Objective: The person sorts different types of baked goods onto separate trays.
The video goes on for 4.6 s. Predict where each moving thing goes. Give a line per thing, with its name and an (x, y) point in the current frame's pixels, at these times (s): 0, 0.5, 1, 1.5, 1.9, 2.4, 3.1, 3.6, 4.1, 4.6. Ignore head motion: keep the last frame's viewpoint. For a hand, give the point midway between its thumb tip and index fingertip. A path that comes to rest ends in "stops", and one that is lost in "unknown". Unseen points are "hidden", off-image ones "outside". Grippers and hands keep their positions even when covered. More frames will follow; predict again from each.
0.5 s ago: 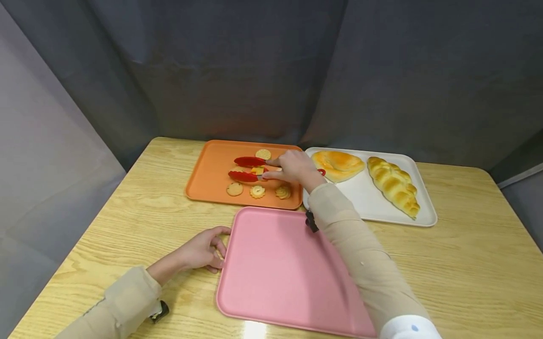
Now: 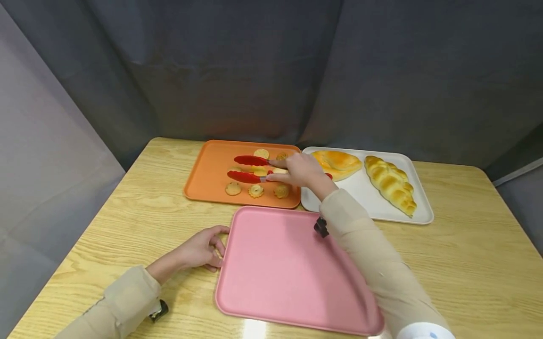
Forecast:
red-tipped metal tongs: (266, 170) (277, 178) (292, 186) (314, 195) (334, 203) (357, 222) (390, 252) (415, 272) (452, 282) hidden
right hand: (275, 172) (287, 179) (304, 187) (327, 197) (346, 207) (370, 226) (401, 255) (424, 272) (459, 279) unknown

